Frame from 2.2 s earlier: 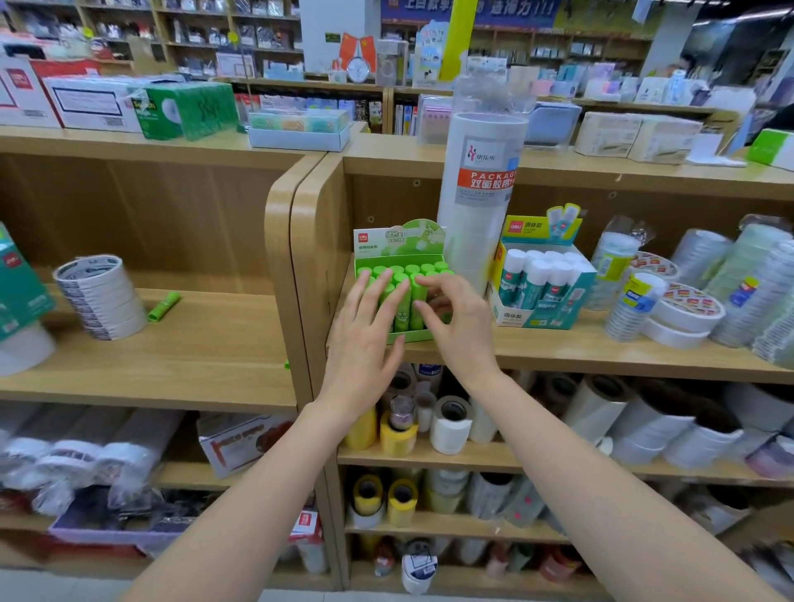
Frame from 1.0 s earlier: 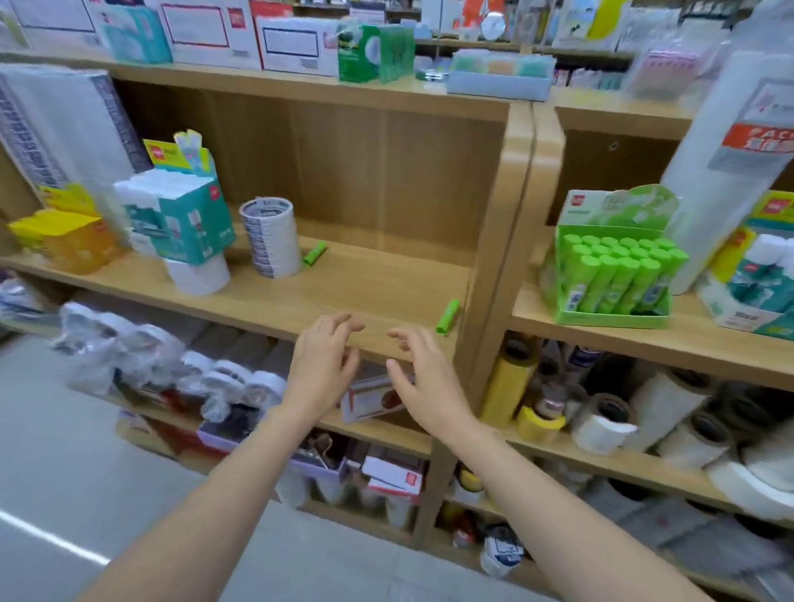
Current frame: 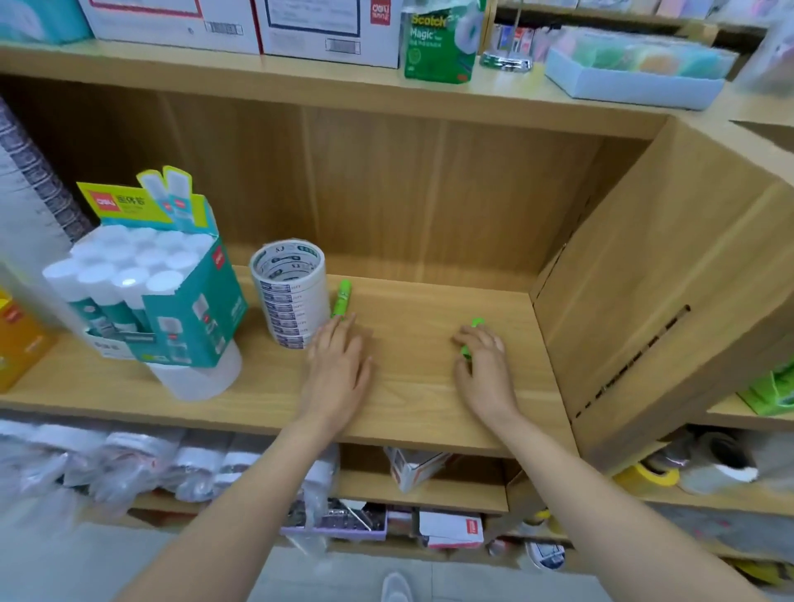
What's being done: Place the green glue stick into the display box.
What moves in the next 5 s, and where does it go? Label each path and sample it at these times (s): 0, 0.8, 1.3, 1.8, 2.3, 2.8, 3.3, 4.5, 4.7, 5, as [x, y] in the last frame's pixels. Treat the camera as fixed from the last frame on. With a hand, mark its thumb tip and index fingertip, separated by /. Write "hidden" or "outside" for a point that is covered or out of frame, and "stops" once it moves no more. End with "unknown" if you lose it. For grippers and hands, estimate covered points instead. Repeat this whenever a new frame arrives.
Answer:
green glue stick: [341, 299] [341, 299] [370, 328] [372, 344] [427, 395] [741, 486] outside outside outside outside
green glue stick: [471, 336] [360, 338] [387, 357] [416, 376] [471, 404] [732, 469] outside outside outside outside
left hand: [367, 356]/[365, 335] [318, 369]/[328, 343] [364, 345]/[369, 333] [363, 353]/[354, 348] [425, 412]/[424, 394] [719, 495]/[703, 447] outside outside outside outside
right hand: [462, 355]/[455, 330] [348, 327]/[335, 304] [386, 357]/[377, 335] [403, 378]/[425, 350] [464, 406]/[473, 365] [725, 478]/[764, 423] outside outside outside outside

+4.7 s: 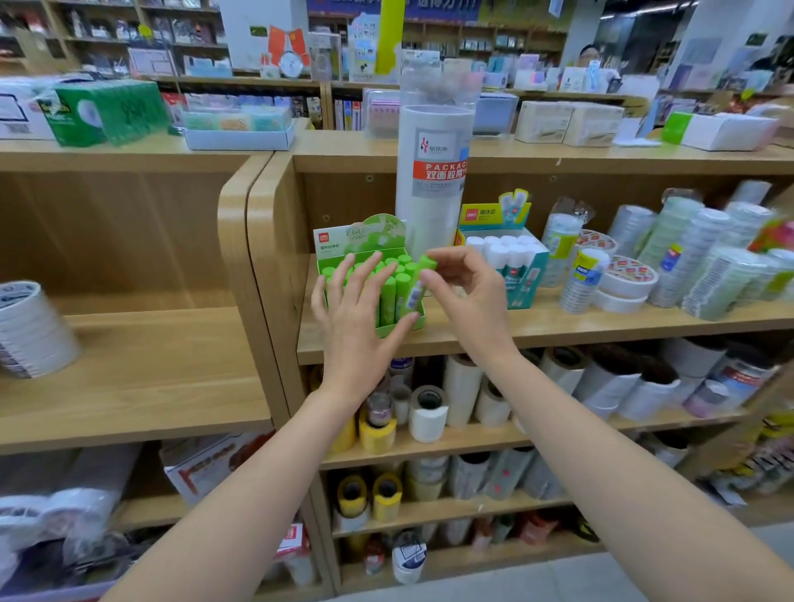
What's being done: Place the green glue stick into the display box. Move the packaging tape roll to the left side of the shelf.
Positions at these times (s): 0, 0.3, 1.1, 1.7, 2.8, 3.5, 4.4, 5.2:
green glue stick: [418, 284] [419, 291] [415, 296] [398, 295] hidden hidden hidden hidden
green glue stick display box: [366, 277] [366, 277] [366, 277] [357, 275] [358, 269] [349, 274] stops
tall wrapped packaging tape roll: [432, 180] [432, 180] [432, 180] [432, 180] [434, 199] [435, 182] [478, 438] outside
left hand: [413, 308]/[394, 268] [395, 323]/[389, 273] [391, 326]/[385, 275] [370, 320]/[366, 271] [406, 258]/[383, 229] [422, 259]/[387, 219] [507, 564]/[400, 473] outside
right hand: [423, 274]/[428, 258] [422, 280]/[425, 266] [415, 294]/[419, 280] [393, 329]/[399, 269] [421, 194]/[465, 150] [418, 187]/[468, 132] [471, 480]/[516, 315] outside

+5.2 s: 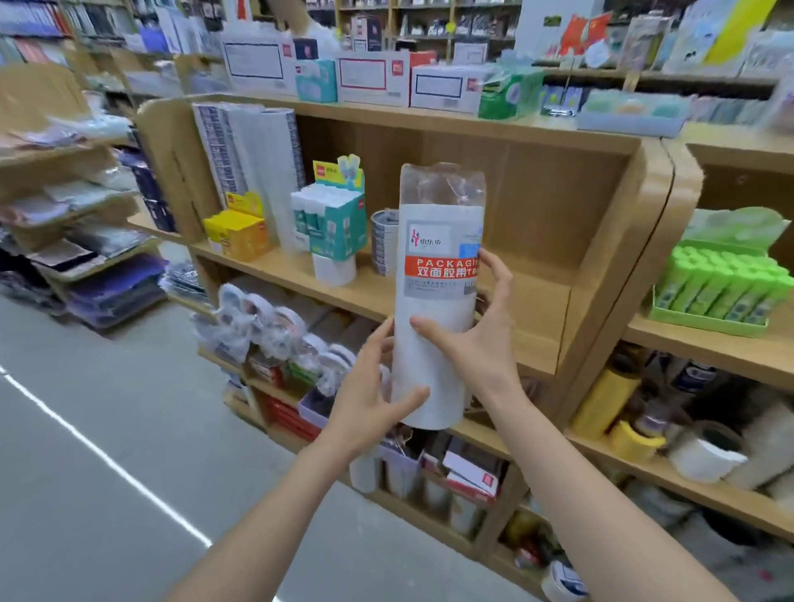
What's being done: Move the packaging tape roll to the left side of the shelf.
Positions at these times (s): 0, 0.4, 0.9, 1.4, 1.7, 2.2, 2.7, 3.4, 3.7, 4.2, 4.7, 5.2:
green glue stick display box: [720, 276] [720, 276] [720, 276] [720, 276] [720, 276] [720, 276] [720, 276] [720, 276] [720, 276] [720, 276] [720, 276] [717, 253]
tall wrapped packaging tape roll: [437, 310] [443, 233] [455, 225] stops
teal display box of white glue sticks: [330, 215] [330, 215] [330, 215] [330, 215] [330, 215] [333, 216] [337, 212] [552, 333] [728, 340] outside outside outside
left hand: [430, 382]/[393, 315] [430, 290]/[411, 240] [439, 273]/[429, 234] [406, 267]/[411, 239] [331, 247]/[330, 229] [309, 231]/[309, 214] [308, 231]/[307, 210] [508, 372]/[500, 336] [661, 377]/[647, 312] outside/[772, 310] outside/[767, 316] outside/[730, 283]
right hand: [414, 319]/[476, 254] [422, 244]/[476, 202] [437, 236]/[483, 204] [427, 234]/[483, 215] [361, 225]/[394, 212] [326, 239]/[358, 212] [328, 243]/[365, 212] [534, 383]/[623, 350] [693, 395]/outside outside outside outside

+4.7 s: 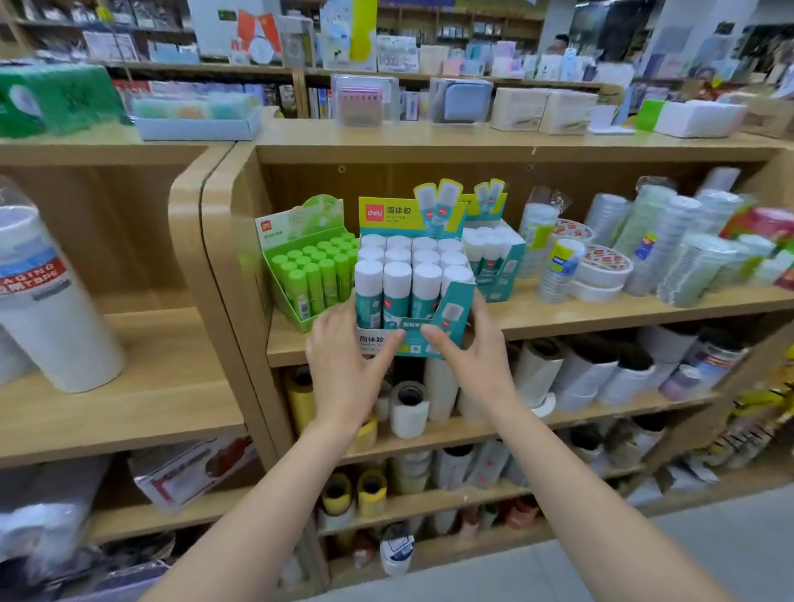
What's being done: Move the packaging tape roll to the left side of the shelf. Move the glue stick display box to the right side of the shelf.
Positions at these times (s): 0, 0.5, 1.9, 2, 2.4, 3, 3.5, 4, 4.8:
green glue stick display box: [310, 266] [311, 254] hidden hidden hidden hidden hidden hidden [308, 241]
teal display box of white glue sticks: [412, 279] [404, 271] hidden hidden hidden hidden hidden hidden [386, 242]
yellow glue stick display box: outside outside outside outside outside outside outside outside [197, 490]
left hand: [401, 324]/[366, 300] [401, 321]/[336, 277] outside outside outside outside outside outside [111, 570]/[130, 455]
right hand: [422, 323]/[454, 276] [419, 312]/[461, 260] [29, 466]/[40, 419] [20, 459]/[42, 421] outside outside outside outside [143, 597]/[207, 550]

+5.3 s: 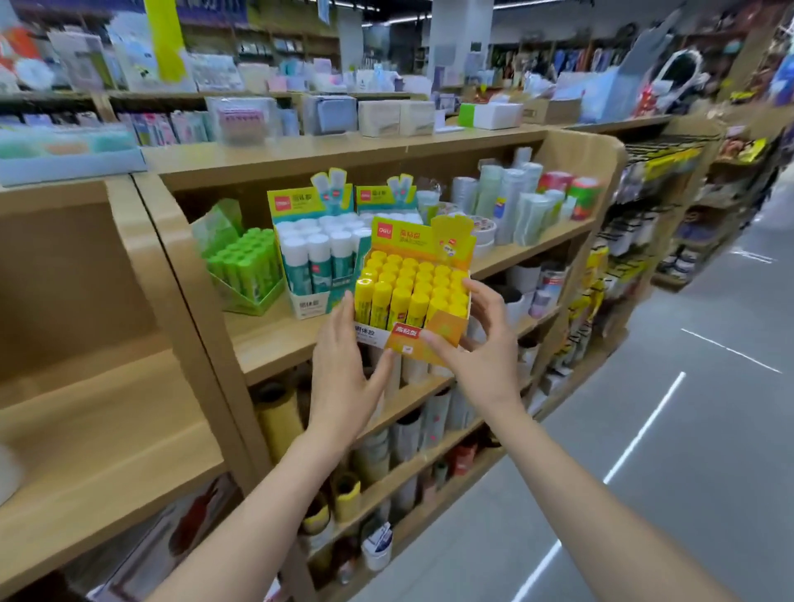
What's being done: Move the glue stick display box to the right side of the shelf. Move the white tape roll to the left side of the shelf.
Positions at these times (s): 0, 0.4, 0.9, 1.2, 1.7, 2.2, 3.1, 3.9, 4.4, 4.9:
yellow glue stick display box: [413, 293] [419, 260] [404, 258] [387, 258] [380, 252] [380, 239] stops
small wrapped stack of clear tape: hidden [455, 237] [455, 237] [455, 237] [455, 237] [455, 237] [457, 241] [438, 241] stops
pair of narrow white tape rolls: hidden [474, 236] [474, 236] [474, 236] [474, 236] [474, 236] [474, 236] [467, 243] [474, 244] [497, 257]
left hand: [388, 344]/[348, 291] [394, 319]/[355, 271] [382, 319]/[342, 271] [384, 310]/[331, 269] [400, 300]/[371, 253] [445, 277]/[427, 244] [452, 260]/[444, 237] [460, 262]/[457, 225] [476, 260]/[470, 239] [518, 245]/[493, 247]
right hand: [422, 330]/[461, 283] [440, 285]/[460, 241] [423, 277]/[440, 234] [405, 275]/[422, 232] [402, 267]/[418, 223] [470, 240]/[474, 215] [460, 250]/[463, 216] [472, 253]/[471, 232] [493, 256]/[491, 242] [526, 272]/[518, 259]

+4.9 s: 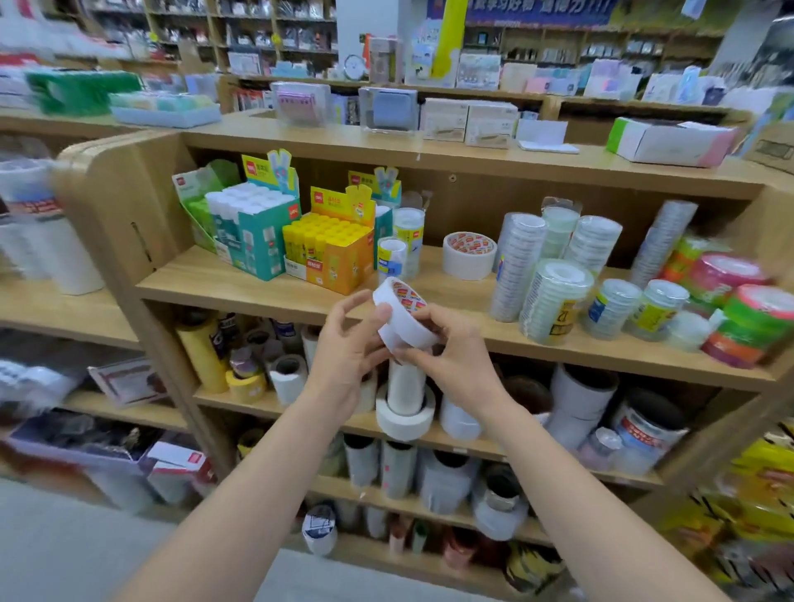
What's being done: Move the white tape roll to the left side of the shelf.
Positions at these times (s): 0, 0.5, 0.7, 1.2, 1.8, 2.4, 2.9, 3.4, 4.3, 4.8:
pair of narrow white tape rolls: [403, 315] [320, 355] [314, 346] [327, 279] [336, 277] [255, 384] outside outside outside outside
wide white tape roll: [469, 254] [469, 254] [469, 254] [469, 254] [444, 268] [318, 368] [51, 483] outside [2, 283] [7, 286]
left hand: [388, 306]/[375, 295] [331, 342]/[317, 320] [329, 328]/[328, 316] [340, 271]/[340, 262] [353, 265]/[332, 240] [260, 354]/[238, 334] [9, 473]/outside outside outside outside
right hand: [393, 348]/[400, 328] [320, 384]/[324, 370] [354, 343]/[357, 337] [415, 275]/[418, 252] [444, 271]/[438, 253] [320, 347]/[324, 331] [17, 524]/[32, 460] outside outside outside

